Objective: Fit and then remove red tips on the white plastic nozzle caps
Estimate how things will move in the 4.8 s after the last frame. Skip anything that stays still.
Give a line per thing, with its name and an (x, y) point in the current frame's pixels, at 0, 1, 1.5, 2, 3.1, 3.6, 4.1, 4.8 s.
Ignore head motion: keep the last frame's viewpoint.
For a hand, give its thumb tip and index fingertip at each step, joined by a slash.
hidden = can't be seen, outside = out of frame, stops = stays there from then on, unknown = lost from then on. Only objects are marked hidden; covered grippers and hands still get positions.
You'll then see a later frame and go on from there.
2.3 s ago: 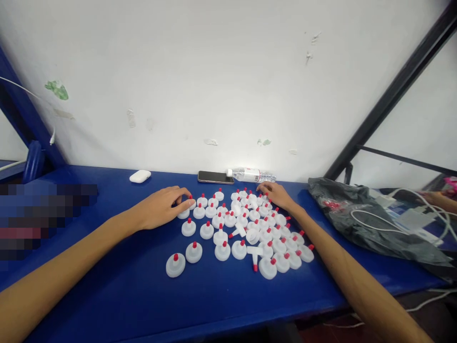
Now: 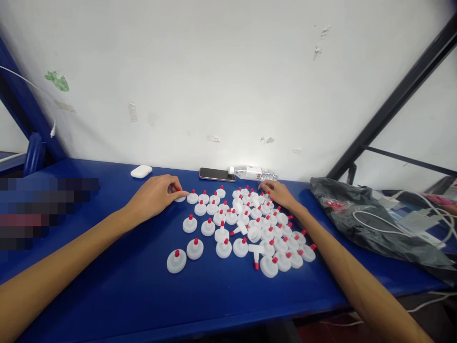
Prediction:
small red nozzle tip: (176, 189) (171, 180) (176, 181) (180, 183) hidden hidden hidden hidden
left hand: (190, 192)/(179, 195) (181, 178)/(169, 192) (178, 180)/(173, 193) (183, 185)/(176, 195) (182, 185)/(172, 198) (181, 186)/(176, 198) (178, 183)/(171, 198) (178, 183)/(169, 194)

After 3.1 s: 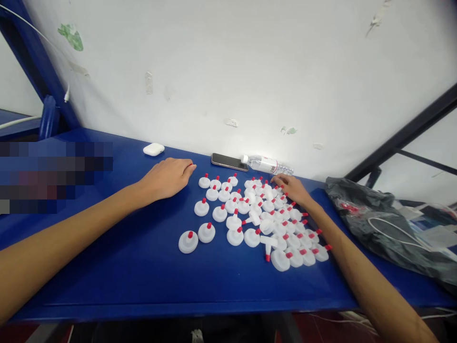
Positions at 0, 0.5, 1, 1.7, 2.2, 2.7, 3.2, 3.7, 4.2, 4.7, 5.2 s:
left hand: (197, 167)/(186, 178) (196, 168)/(189, 179) (192, 165)/(184, 178) (192, 164)/(183, 174) (196, 169)/(186, 182) (198, 169)/(186, 183) (195, 171)/(185, 185) (195, 171)/(185, 185) (190, 173)/(186, 184) (188, 170)/(186, 181) (188, 168)/(187, 178)

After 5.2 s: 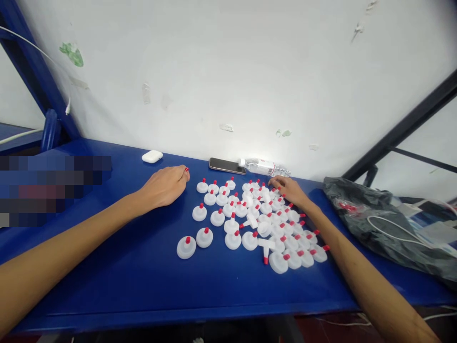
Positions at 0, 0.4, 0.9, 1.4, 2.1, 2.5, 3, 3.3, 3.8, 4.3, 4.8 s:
white plastic nozzle cap: hidden hidden (187, 168) (204, 173) (230, 196) (235, 199) (238, 202) (236, 205) (234, 205) (239, 203) (234, 201)
small red nozzle tip: (187, 170) (188, 169) (189, 162) (217, 171) (242, 197) (245, 201) hidden hidden hidden hidden hidden
left hand: (185, 174)/(185, 184) (190, 172)/(185, 184) (190, 168)/(194, 169) (212, 180)/(209, 170) (228, 198)/(231, 192) (234, 203)/(235, 194) (237, 210)/(236, 199) (234, 213)/(232, 203) (240, 218)/(227, 209) (232, 209)/(239, 200) (229, 213)/(222, 202)
right hand: (273, 181)/(269, 186) (273, 181)/(269, 186) (279, 177)/(272, 183) (269, 174)/(266, 179) (249, 202)/(243, 198) (243, 206)/(238, 201) (244, 204)/(244, 208) (244, 206)/(240, 207) (248, 205)/(241, 207) (240, 208)/(246, 213) (255, 196)/(251, 200)

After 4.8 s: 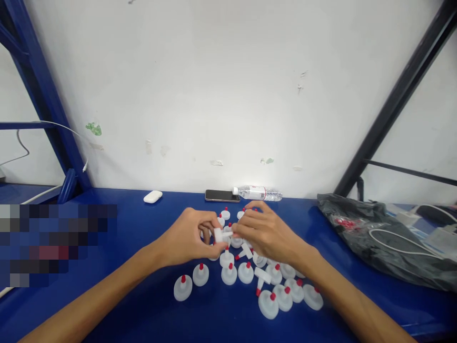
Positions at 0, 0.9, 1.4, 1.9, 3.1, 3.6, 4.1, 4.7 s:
white plastic nozzle cap: (220, 235) (184, 213) stops
white plastic nozzle cap: (198, 221) (198, 221) (198, 221) hidden (191, 215) (220, 231) (223, 239) (226, 241)
small red nozzle tip: (199, 214) (199, 214) (199, 214) hidden (203, 214) (229, 229) (236, 239) hidden
left hand: (220, 246)/(215, 236) (192, 210)/(189, 212) (198, 218)/(200, 211) (196, 206)/(203, 204) (200, 221)/(197, 212) (225, 242)/(222, 223) (229, 251)/(228, 230) (226, 245)/(227, 233)
right hand: (243, 227)/(241, 231) (281, 216)/(281, 215) (278, 213)/(281, 215) (278, 188)/(281, 198) (266, 194)/(271, 206) (233, 245)/(230, 239) (232, 241)/(237, 242) (235, 242)/(244, 253)

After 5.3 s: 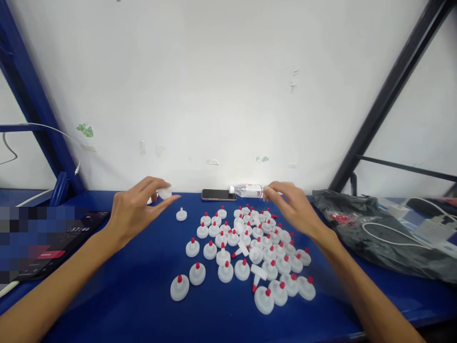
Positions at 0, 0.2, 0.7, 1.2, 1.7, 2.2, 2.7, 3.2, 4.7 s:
white plastic nozzle cap: (164, 192) (184, 209) (188, 223) stops
white plastic nozzle cap: (202, 232) (202, 232) (202, 232) (202, 232) (194, 214) (209, 213) (227, 213) (234, 221) (199, 231)
small red nozzle tip: (203, 224) (203, 224) (203, 224) (203, 224) (198, 208) hidden hidden hidden hidden
left hand: (174, 197)/(169, 188) (192, 208)/(193, 203) (195, 221)/(193, 221) (205, 224)/(205, 222) (197, 205)/(196, 207) (198, 218)/(213, 205) (222, 219)/(242, 210) (233, 224)/(241, 214) (208, 219)/(207, 217)
right hand: (267, 191)/(267, 204) (273, 194)/(268, 197) (277, 213)/(281, 217) (274, 199)/(275, 203) (270, 193)/(270, 198) (252, 204)/(248, 204) (240, 219)/(242, 215) (242, 220)/(244, 227) (278, 206)/(280, 209)

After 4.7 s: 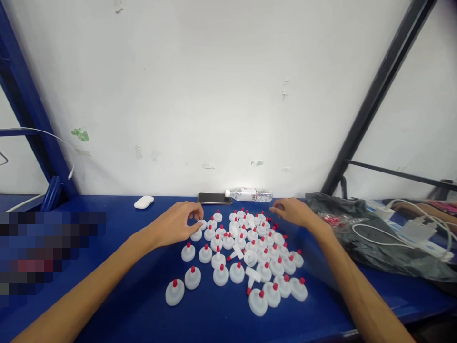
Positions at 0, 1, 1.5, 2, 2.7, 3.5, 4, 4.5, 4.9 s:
white plastic nozzle cap: (202, 225) hidden hidden (230, 226) (197, 211) (199, 224) (199, 224) hidden hidden
white plastic nozzle cap: hidden hidden hidden hidden (262, 230) (262, 230) (262, 228) (230, 223) (225, 232)
small red nozzle tip: hidden hidden hidden hidden hidden (263, 223) (264, 223) (237, 216) (235, 229)
left hand: (204, 222)/(203, 221) (213, 216)/(222, 202) (221, 232)/(242, 218) (232, 233)/(237, 222) (206, 211)/(204, 211) (203, 216)/(205, 218) (202, 212)/(206, 216) (231, 239)/(233, 217) (227, 237)/(234, 216)
right hand: (273, 208)/(275, 212) (248, 207)/(248, 213) (230, 234)/(236, 236) (240, 225)/(239, 231) (275, 209)/(271, 210) (258, 219)/(259, 221) (257, 217)/(259, 219) (237, 224)/(235, 223) (231, 235)/(234, 236)

